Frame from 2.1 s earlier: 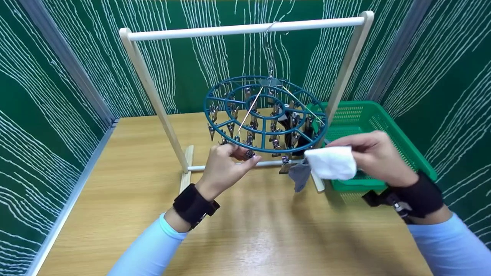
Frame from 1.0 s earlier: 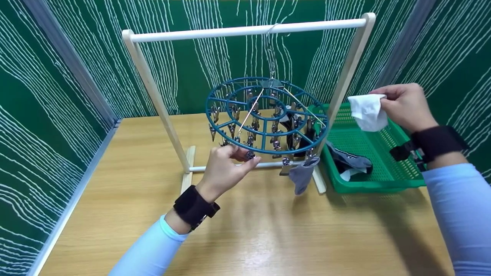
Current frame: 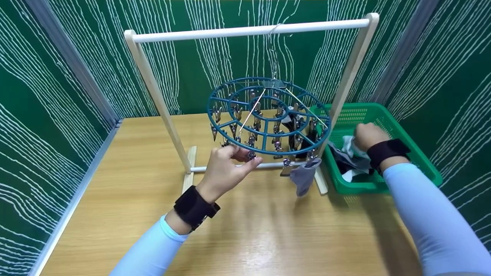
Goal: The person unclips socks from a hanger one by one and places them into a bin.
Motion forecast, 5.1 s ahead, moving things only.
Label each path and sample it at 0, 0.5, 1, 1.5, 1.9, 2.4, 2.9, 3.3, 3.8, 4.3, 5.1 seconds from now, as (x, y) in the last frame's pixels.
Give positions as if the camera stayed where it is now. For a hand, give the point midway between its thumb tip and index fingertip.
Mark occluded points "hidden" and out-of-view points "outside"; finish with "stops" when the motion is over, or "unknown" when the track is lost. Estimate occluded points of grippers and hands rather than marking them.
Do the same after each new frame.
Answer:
white sock: (353, 148) (342, 153) (346, 154) (349, 156) stops
left hand: (266, 158) (266, 157) (267, 156) (265, 157) (264, 159) (267, 159) (276, 146) (263, 142) (249, 138) (238, 130) (273, 164)
right hand: (366, 139) (356, 153) (354, 149) (358, 126) (351, 126) (338, 126) (336, 130) (334, 131) (330, 134) (325, 140) (320, 143)

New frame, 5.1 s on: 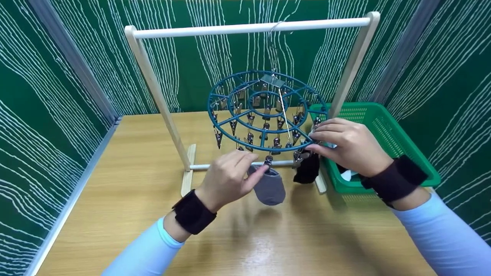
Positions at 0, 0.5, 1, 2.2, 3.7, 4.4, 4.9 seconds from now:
gray sock: (269, 187) (269, 187) (269, 187) (269, 187) (270, 189) (284, 202) (309, 186)
right hand: (319, 143) (317, 144) (319, 144) (291, 180) (289, 188) (297, 187) (320, 173)

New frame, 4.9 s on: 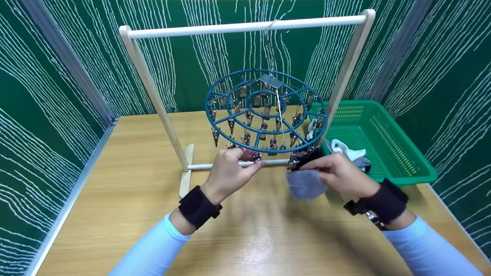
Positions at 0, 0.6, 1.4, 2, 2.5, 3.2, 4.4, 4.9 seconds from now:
gray sock: (306, 184) (340, 155) (358, 124) (354, 132) (345, 146) (343, 151) stops
left hand: (271, 159) (269, 158) (268, 157) (267, 157) (267, 157) (266, 157) (261, 162) (267, 151)
right hand: (318, 171) (356, 140) (373, 109) (373, 124) (359, 142) (357, 150) (344, 129) (335, 126)

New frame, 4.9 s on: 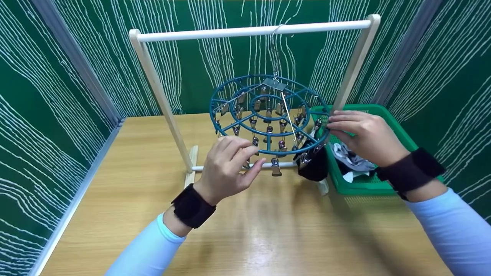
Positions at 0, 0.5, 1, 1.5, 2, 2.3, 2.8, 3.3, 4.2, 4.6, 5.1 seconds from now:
left hand: (271, 153) (290, 152) (288, 147) (268, 142) (250, 135) (243, 130) (260, 151) (284, 162) stops
right hand: (339, 129) (331, 132) (326, 136) (321, 139) (320, 140) (316, 142) (312, 143) (309, 142) (308, 145) (313, 149) (311, 172)

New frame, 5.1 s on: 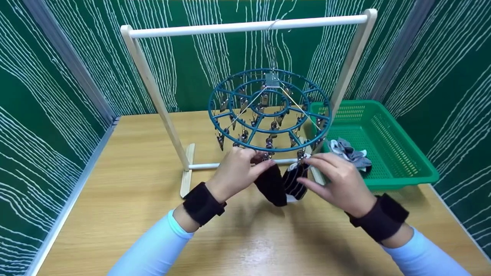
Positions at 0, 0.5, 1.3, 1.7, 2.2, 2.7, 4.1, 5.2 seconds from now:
black sock: (271, 186) (271, 186) (277, 183) (278, 184) (276, 190) (282, 196) (348, 153) (367, 120)
right hand: (309, 169) (297, 183) (285, 186) (285, 189) (286, 195) (290, 201) (360, 156) (375, 118)

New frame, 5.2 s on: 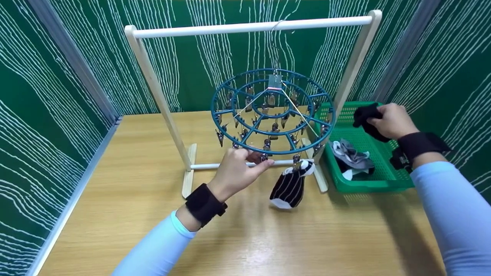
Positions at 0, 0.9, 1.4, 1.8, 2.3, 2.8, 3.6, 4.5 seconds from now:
black sock: (371, 121) (348, 144) (358, 155) (361, 154) (361, 154) hidden hidden hidden
left hand: (280, 160) (277, 163) (276, 162) (273, 161) (271, 161) (264, 160) (265, 142) (248, 134)
right hand: (378, 120) (363, 149) (362, 147) (359, 120) (346, 123) (338, 129) (336, 132) (325, 138)

